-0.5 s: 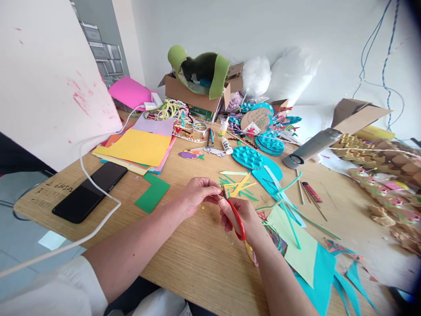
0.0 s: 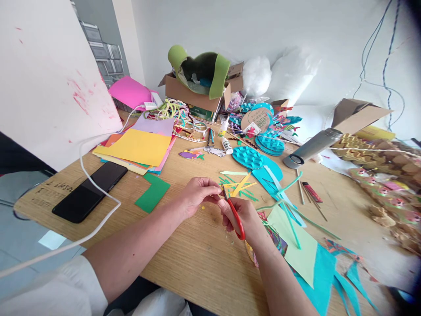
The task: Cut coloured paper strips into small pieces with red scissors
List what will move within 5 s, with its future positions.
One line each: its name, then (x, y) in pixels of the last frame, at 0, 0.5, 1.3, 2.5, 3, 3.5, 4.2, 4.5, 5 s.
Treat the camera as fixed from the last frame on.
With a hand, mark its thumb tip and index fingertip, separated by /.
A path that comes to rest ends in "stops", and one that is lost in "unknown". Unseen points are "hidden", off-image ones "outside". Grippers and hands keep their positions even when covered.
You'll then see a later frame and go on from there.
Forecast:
red-handled scissors: (233, 211) (233, 212) (234, 212) (236, 216) (249, 201) (241, 203) (258, 199) (259, 200) (262, 201)
left hand: (224, 191)/(222, 192) (223, 191)/(221, 192) (223, 191)/(220, 191) (217, 183)/(217, 182) (216, 180)/(217, 179) (223, 186)/(223, 184) (192, 188)/(193, 191) (190, 186)/(191, 190) (198, 185)/(198, 186)
right hand: (214, 202)/(224, 217) (213, 203)/(226, 217) (213, 205)/(229, 219) (223, 204)/(224, 225) (229, 194)/(238, 192) (225, 198)/(229, 199) (240, 191)/(246, 195) (241, 191)/(247, 193) (244, 190)/(248, 193)

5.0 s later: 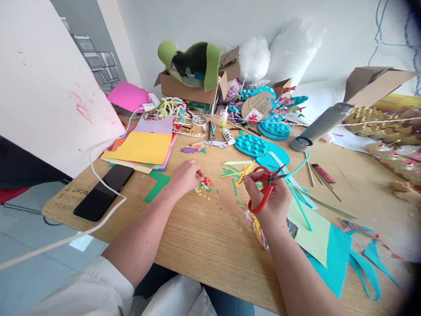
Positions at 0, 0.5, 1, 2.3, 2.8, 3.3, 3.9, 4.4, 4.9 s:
red-handled scissors: (265, 186) (266, 186) (267, 186) (282, 184) (277, 183) (279, 183) (279, 183) (275, 184) (275, 183)
left hand: (202, 178)/(202, 179) (210, 183)/(211, 187) (210, 193)/(217, 198) (263, 274)/(255, 227) (215, 253)/(209, 214) (219, 245)/(220, 210) (209, 219)/(209, 194) (216, 213)/(217, 189) (214, 195)/(210, 176)
right hand: (246, 177)/(250, 180) (247, 177)/(253, 179) (249, 176)/(254, 179) (264, 172)/(270, 175) (257, 173)/(263, 176) (261, 172)/(265, 175) (261, 172)/(266, 174) (258, 172)/(263, 175) (258, 173)/(263, 176)

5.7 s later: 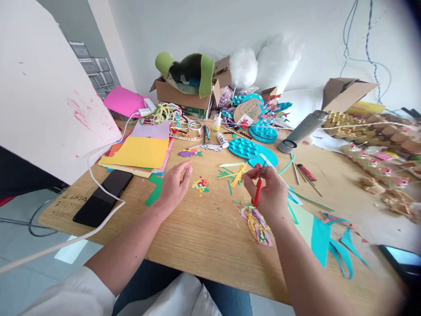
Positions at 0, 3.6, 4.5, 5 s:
red-handled scissors: (258, 186) (285, 279) (292, 278) (307, 289)
left hand: (191, 169)/(193, 164) (205, 119)/(216, 109) (207, 181)/(215, 174) (202, 179)/(208, 171)
right hand: (246, 177)/(251, 179) (265, 257)/(273, 261) (281, 257)/(290, 262) (293, 262)/(307, 266)

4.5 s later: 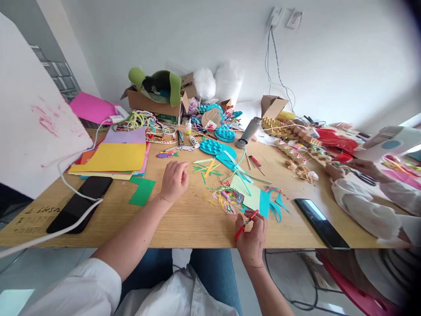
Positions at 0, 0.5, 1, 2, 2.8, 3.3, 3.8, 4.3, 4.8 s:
red-handled scissors: (247, 226) (254, 227) (252, 204) (251, 167) (252, 167) (251, 165) (235, 171) (219, 176) (225, 172)
wide yellow paper strip: (210, 168) (210, 168) (210, 168) (210, 168) (214, 164) (215, 154) (211, 169) (206, 172) (209, 174)
left hand: (185, 171)/(191, 165) (181, 171)/(185, 164) (179, 170)/(182, 163) (203, 165)/(202, 166) (207, 172)/(206, 174) (210, 160)/(210, 162) (207, 177)/(208, 179) (207, 180)/(205, 183) (209, 184)/(207, 186)

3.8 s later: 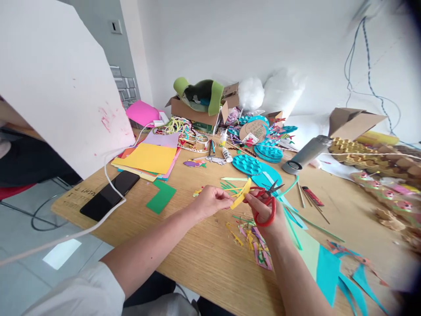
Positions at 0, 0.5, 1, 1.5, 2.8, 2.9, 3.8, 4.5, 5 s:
red-handled scissors: (278, 206) (251, 207) (261, 203) (265, 202) (235, 198) (235, 198) (241, 201) stops
wide yellow paper strip: (241, 194) (234, 196) (238, 201) (241, 221) (204, 171) (205, 172) (211, 178) stops
left hand: (234, 204)/(235, 205) (233, 207)/(230, 209) (236, 213)/(231, 214) (241, 238)/(237, 239) (214, 181)/(211, 185) (216, 183)/(213, 187) (208, 173)/(206, 179) (212, 177)/(210, 178) (224, 191)/(223, 191)

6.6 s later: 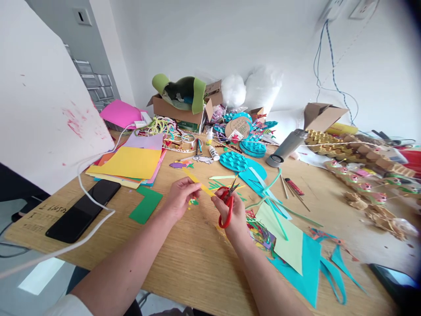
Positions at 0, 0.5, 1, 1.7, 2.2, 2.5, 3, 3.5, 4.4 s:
red-handled scissors: (227, 203) (246, 198) (232, 202) (223, 206) (218, 211) (212, 215) stops
wide yellow paper strip: (199, 183) (217, 191) (202, 180) (205, 187) (193, 176) (193, 178) stops
left hand: (203, 185)/(200, 187) (205, 196)/(202, 193) (209, 194)/(208, 193) (210, 196)/(205, 198) (203, 187)/(199, 188) (202, 187)/(198, 188) (205, 189)/(201, 190) (206, 192)/(202, 188) (207, 194)/(203, 191)
right hand: (212, 195)/(217, 195) (232, 188)/(236, 191) (217, 191)/(222, 193) (209, 200)/(213, 201) (202, 202)/(210, 213) (196, 206)/(206, 218) (198, 205)/(209, 216) (199, 203)/(207, 215) (199, 201)/(203, 214)

